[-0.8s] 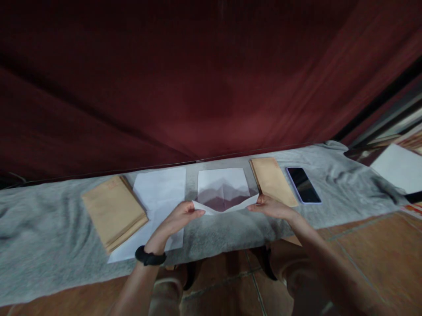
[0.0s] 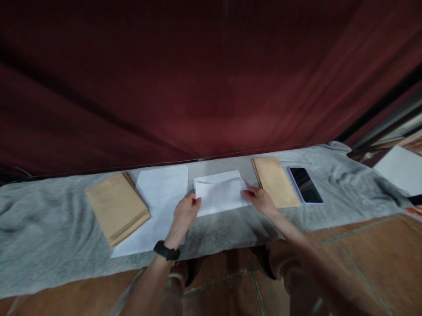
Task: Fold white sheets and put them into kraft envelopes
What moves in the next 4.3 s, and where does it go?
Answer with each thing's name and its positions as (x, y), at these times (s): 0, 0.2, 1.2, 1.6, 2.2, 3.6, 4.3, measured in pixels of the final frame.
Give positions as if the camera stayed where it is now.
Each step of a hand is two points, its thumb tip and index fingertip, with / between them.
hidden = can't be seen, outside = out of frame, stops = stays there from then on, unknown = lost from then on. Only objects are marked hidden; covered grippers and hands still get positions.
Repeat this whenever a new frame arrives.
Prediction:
left hand: (199, 199)/(197, 207) (198, 198)/(198, 204) (197, 191)/(195, 193) (198, 191)/(195, 192) (198, 191)/(194, 191) (211, 192)/(204, 180) (219, 195)/(220, 181)
right hand: (244, 192)/(246, 199) (243, 191)/(245, 196) (241, 184)/(246, 186) (242, 185)/(247, 186) (223, 191)/(221, 181) (237, 186)/(237, 177) (217, 185)/(215, 177)

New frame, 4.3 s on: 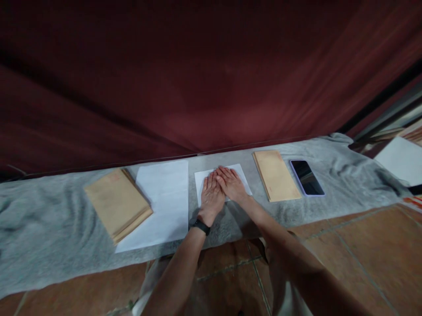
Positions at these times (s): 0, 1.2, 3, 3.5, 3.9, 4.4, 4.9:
white sheet of paper: (222, 183) (220, 185) (221, 188) (225, 191) stops
left hand: (220, 190)/(221, 175) (205, 190)/(199, 178) (207, 196)/(198, 177) unknown
right hand: (218, 179)/(216, 172) (235, 185)/(236, 173) (246, 182)/(244, 172) (223, 197)/(219, 185) (228, 197)/(221, 183) (230, 191)/(228, 179) (239, 189)/(239, 177)

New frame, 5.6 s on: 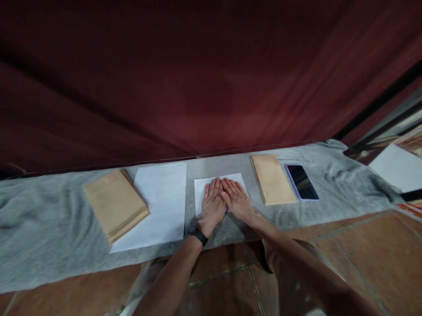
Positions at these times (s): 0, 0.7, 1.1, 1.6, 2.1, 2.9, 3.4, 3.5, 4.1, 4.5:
white sheet of paper: (220, 195) (220, 194) (221, 194) (220, 194) (220, 194) (220, 194) (220, 186) (220, 181) (234, 180) (223, 192)
left hand: (222, 196)/(222, 183) (214, 195)/(209, 182) (210, 198)/(204, 184) (208, 198)/(202, 185) (205, 198)/(199, 185) (202, 194)/(190, 182) (199, 182)/(204, 179) (199, 181)/(206, 179) (218, 192)/(215, 183) (205, 195)/(203, 183)
right hand: (223, 195)/(222, 182) (230, 193)/(233, 179) (237, 192)/(239, 179) (222, 210)/(217, 195) (233, 202)/(233, 188) (237, 200)/(238, 185) (236, 198)/(227, 184) (243, 188)/(235, 177) (246, 184)/(241, 182) (244, 190)/(245, 186)

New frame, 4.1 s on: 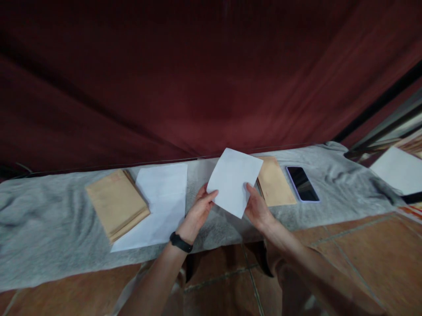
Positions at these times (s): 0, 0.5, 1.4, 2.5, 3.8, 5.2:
white sheet of paper: (234, 181) (223, 193) (226, 200) stops
left hand: (218, 192)/(215, 184) (205, 195)/(204, 184) (206, 192)/(210, 180) (221, 201)/(215, 187) (226, 201)/(225, 187) (213, 203)/(209, 188)
right hand: (247, 185)/(242, 182) (245, 191)/(245, 187) (224, 204)/(221, 191) (234, 199)/(233, 185) (229, 200)/(227, 187) (237, 203)/(237, 189)

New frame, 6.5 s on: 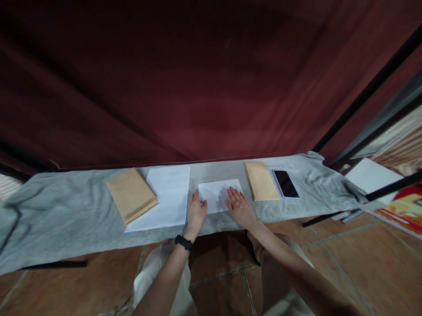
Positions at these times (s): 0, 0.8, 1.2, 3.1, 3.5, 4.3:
left hand: (204, 200)/(199, 190) (205, 196)/(199, 186) (203, 187)/(203, 184) unknown
right hand: (227, 202)/(227, 191) (228, 194)/(231, 184) (222, 204)/(215, 189) (220, 195)/(217, 186) (219, 192)/(218, 183) (224, 192)/(223, 182)

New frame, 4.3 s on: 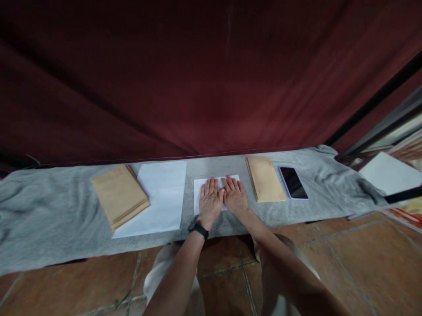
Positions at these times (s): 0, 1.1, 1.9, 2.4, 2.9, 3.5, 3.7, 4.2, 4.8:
left hand: (222, 192)/(219, 180) (221, 198)/(218, 185) (227, 196)/(224, 184) (233, 220)/(233, 204) (225, 222)/(223, 205) (217, 194)/(215, 182) (214, 193)/(210, 181) (204, 195)/(199, 182) (224, 200)/(225, 188)
right hand: (224, 191)/(223, 180) (235, 194)/(236, 183) (235, 193)/(236, 183) (231, 193)/(229, 183) (221, 197)/(217, 188) (225, 192)/(224, 180) (227, 191)/(229, 179) (234, 191)/(237, 180) (223, 193)/(222, 183)

